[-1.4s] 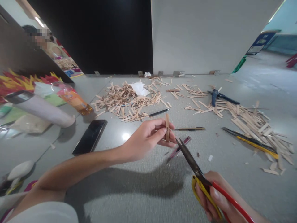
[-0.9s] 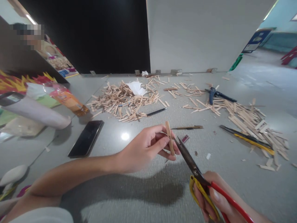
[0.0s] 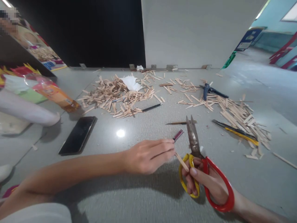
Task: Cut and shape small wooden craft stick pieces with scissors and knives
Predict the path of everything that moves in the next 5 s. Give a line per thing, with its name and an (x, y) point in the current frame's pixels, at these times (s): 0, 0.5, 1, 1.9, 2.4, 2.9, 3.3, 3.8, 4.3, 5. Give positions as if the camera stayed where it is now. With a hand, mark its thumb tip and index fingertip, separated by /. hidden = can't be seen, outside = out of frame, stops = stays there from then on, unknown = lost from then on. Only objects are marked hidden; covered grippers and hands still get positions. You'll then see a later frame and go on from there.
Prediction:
red and yellow handled scissors: (197, 157) (199, 158) (193, 160) (188, 164) (188, 167) (191, 163) (198, 161) (193, 154) (193, 154) (198, 140)
wooden craft stick: (181, 161) (183, 161) (179, 165) (178, 170) (177, 170) (179, 167) (178, 165) (164, 114) (165, 115) (159, 134)
left hand: (166, 157)/(178, 157) (175, 156)/(178, 158) (170, 162)/(170, 164) (171, 169)/(165, 171) (169, 166)/(165, 167) (175, 168)/(170, 166) (170, 167)/(167, 175) (165, 127)/(164, 129) (161, 130)/(166, 123) (155, 134)/(157, 139)
right hand: (188, 167)/(185, 182) (185, 162)/(190, 184) (180, 163)/(187, 187) (173, 168)/(185, 189) (174, 171)/(184, 190) (180, 165)/(185, 186) (184, 161)/(188, 182) (182, 154)/(186, 172) (178, 155)/(189, 177) (185, 142)/(191, 157)

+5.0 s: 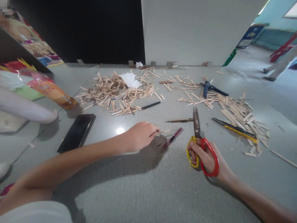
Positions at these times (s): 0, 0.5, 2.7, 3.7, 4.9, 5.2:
red and yellow handled scissors: (199, 138) (199, 136) (188, 125) stops
wooden craft stick: (159, 132) (154, 130) (159, 129) (136, 123) (134, 120) (134, 120)
wooden craft stick: hidden hidden hidden hidden (164, 149) (161, 118)
purple craft knife: (173, 139) (173, 139) (171, 133) (149, 115) (141, 116) (141, 116)
left hand: (155, 131)/(157, 136) (147, 116)/(153, 118) (166, 145)/(168, 143) (150, 122)/(152, 120) (177, 193)/(174, 190) (177, 189)/(172, 185)

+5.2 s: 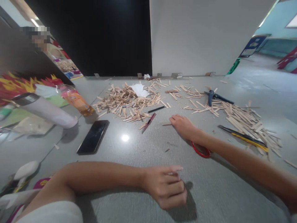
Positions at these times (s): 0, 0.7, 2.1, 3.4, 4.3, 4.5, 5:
wooden craft stick: (168, 125) (156, 143) (167, 113) (163, 125) (154, 137) (141, 162) (145, 114)
purple craft knife: (149, 123) (149, 123) (149, 123) (149, 123) (149, 123) (149, 123) (160, 107)
left hand: (186, 193)/(181, 190) (187, 202)/(180, 196) (183, 194)/(178, 193) (183, 193)/(179, 193) (185, 204)/(179, 198) (185, 202)/(181, 197) (187, 202)/(179, 196)
right hand: (175, 122)/(171, 125) (165, 144)/(163, 148) (168, 117)/(167, 116) (168, 124)/(166, 127) (162, 137)/(161, 141) (149, 159)/(153, 166) (150, 115)/(148, 120)

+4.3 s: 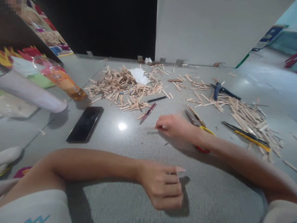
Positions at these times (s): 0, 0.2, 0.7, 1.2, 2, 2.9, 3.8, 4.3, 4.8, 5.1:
wooden craft stick: (152, 129) (137, 154) (144, 103) (120, 125) (155, 121) (150, 111) (135, 122) (151, 91) (170, 123) (178, 139)
purple craft knife: (148, 113) (148, 113) (163, 97) (162, 86) stops
left hand: (181, 200)/(175, 192) (182, 198)/(177, 192) (184, 199)/(175, 191) (182, 203)/(175, 194) (183, 200)/(174, 192) (184, 200)/(174, 191) (184, 200)/(174, 192) (182, 199)/(172, 192) (176, 151)/(177, 149) (172, 139)/(171, 139)
right hand: (161, 130)/(160, 134) (146, 152)/(150, 159) (150, 105)/(147, 110) (129, 124)/(128, 129) (160, 124)/(161, 127) (150, 119)/(149, 113) (141, 119)/(141, 124) (150, 97)/(151, 93) (176, 121)/(176, 128) (184, 138)/(181, 143)

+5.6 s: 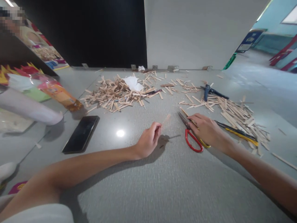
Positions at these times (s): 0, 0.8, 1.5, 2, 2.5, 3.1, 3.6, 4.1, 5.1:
wooden craft stick: (165, 121) (174, 151) (172, 148) (172, 148) (172, 148) (172, 148) (172, 148) (171, 142) (164, 140)
black pencil: (150, 92) (150, 92) (150, 92) (149, 89) (148, 86) (161, 100) (186, 137) (197, 136) (185, 134)
left hand: (160, 129)/(161, 132) (167, 146)/(167, 149) (163, 127)/(168, 127) unknown
right hand: (189, 122)/(184, 121) (213, 106)/(209, 110) (185, 126)/(179, 126) (186, 126)/(179, 126) (190, 125)/(182, 126) (195, 119)/(190, 118) (186, 128)/(181, 129) (186, 125)/(184, 124) (160, 135)/(171, 140)

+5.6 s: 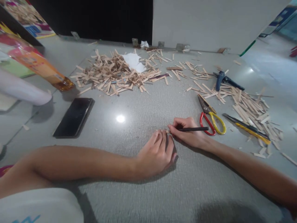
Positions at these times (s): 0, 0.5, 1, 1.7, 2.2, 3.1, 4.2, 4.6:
left hand: (176, 151)/(170, 136) (176, 152)/(170, 137) (177, 153)/(172, 139) (170, 151)/(174, 140) stops

